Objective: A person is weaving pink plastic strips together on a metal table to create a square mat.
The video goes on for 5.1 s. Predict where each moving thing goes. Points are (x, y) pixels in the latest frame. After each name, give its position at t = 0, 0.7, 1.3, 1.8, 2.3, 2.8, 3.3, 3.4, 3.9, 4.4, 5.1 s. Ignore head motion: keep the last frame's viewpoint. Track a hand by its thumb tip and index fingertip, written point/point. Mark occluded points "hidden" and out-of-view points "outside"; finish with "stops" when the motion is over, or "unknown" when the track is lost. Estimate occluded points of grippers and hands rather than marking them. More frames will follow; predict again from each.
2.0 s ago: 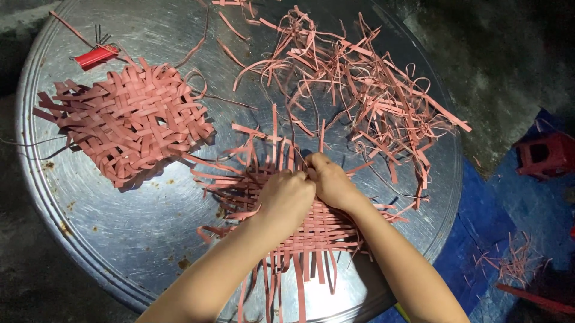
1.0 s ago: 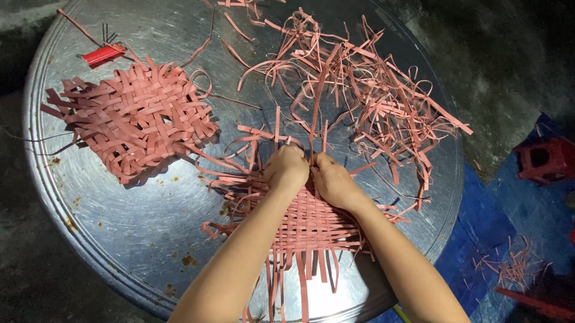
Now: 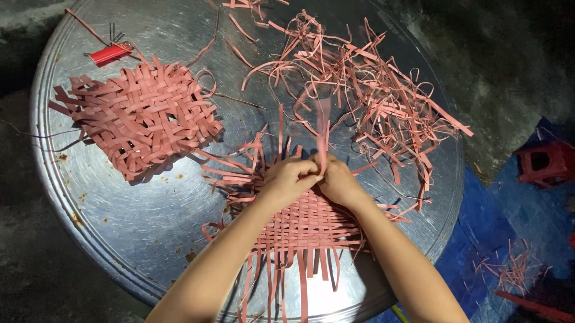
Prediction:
left hand: (315, 177)/(316, 176) (290, 186)/(291, 175) (282, 174)/(279, 175) (283, 164)/(286, 161) (282, 160)/(277, 162) (291, 166)/(286, 167) (281, 174)/(281, 170) (277, 171)/(276, 171) (272, 172)/(273, 173) (269, 167)/(270, 162) (279, 163)/(275, 163)
right hand: (319, 177)/(311, 169) (314, 175)/(312, 159) (291, 168)/(288, 163) (297, 163)/(296, 160) (296, 163)/(297, 159) (296, 163)/(297, 159) (293, 168)/(293, 163) (292, 166)/(291, 161) (282, 167)/(282, 163) (283, 165)/(285, 160) (284, 163)/(288, 160)

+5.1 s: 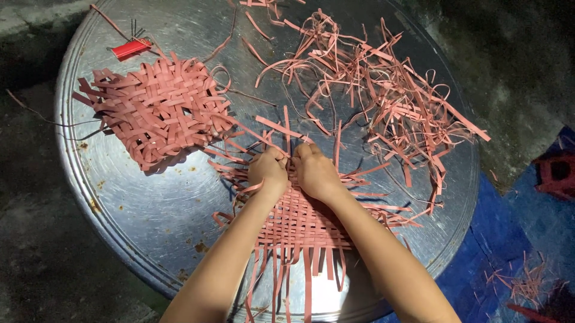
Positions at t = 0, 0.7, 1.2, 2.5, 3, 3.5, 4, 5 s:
left hand: (290, 160)/(286, 160) (283, 164)/(285, 156) (289, 166)/(288, 163) (300, 182)/(291, 166) (295, 184)/(290, 168) (266, 189)/(260, 172) (268, 188)/(262, 167) (265, 174)/(260, 164)
right hand: (295, 160)/(299, 157) (295, 161)/(298, 158) (297, 164)/(294, 161) (308, 187)/(312, 169) (308, 186)/(312, 169) (281, 165)/(277, 160) (277, 167)/(278, 162) (275, 164)/(275, 156)

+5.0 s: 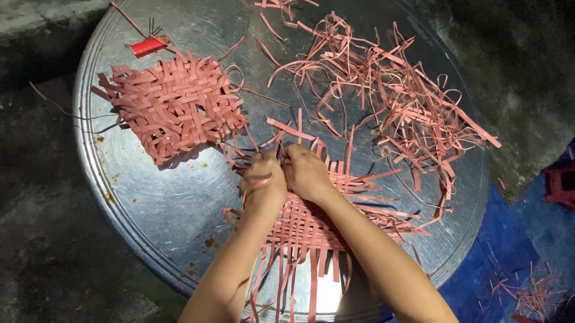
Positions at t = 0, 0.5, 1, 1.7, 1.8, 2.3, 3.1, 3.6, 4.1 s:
left hand: (275, 172)/(270, 162) (276, 163)/(273, 167) (279, 170)/(277, 167) (275, 185)/(274, 164) (275, 185)/(274, 163) (272, 180)/(267, 168) (299, 193)/(304, 171) (307, 202)/(321, 178) (222, 254)/(233, 259)
right hand: (285, 163)/(285, 155) (285, 161)/(291, 159) (286, 166)/(289, 159) (287, 166)/(285, 161) (287, 166)/(284, 161) (292, 166)/(288, 166) (351, 208)/(351, 195) (365, 250)/(367, 237) (370, 278)/(365, 274)

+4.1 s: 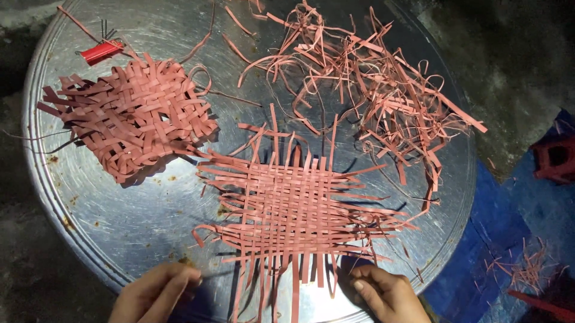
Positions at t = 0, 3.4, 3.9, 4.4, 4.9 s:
partly woven pink mat with loose strip ends: (287, 210) (300, 190) (296, 193) (277, 205) (284, 223)
left hand: (191, 278)/(205, 281) (231, 227)/(236, 218) (226, 228)/(231, 219) (227, 259)/(229, 239) (249, 288)/(250, 265)

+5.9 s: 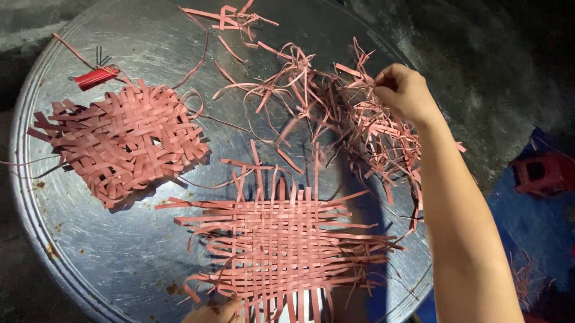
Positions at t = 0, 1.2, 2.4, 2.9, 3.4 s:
left hand: (235, 321)/(241, 300) (239, 319)/(240, 300) (244, 307)/(234, 322) unknown
right hand: (377, 89)/(376, 86) (363, 74)/(364, 71) (372, 78)/(375, 63) (272, 120)/(255, 110) (323, 129)/(314, 131)

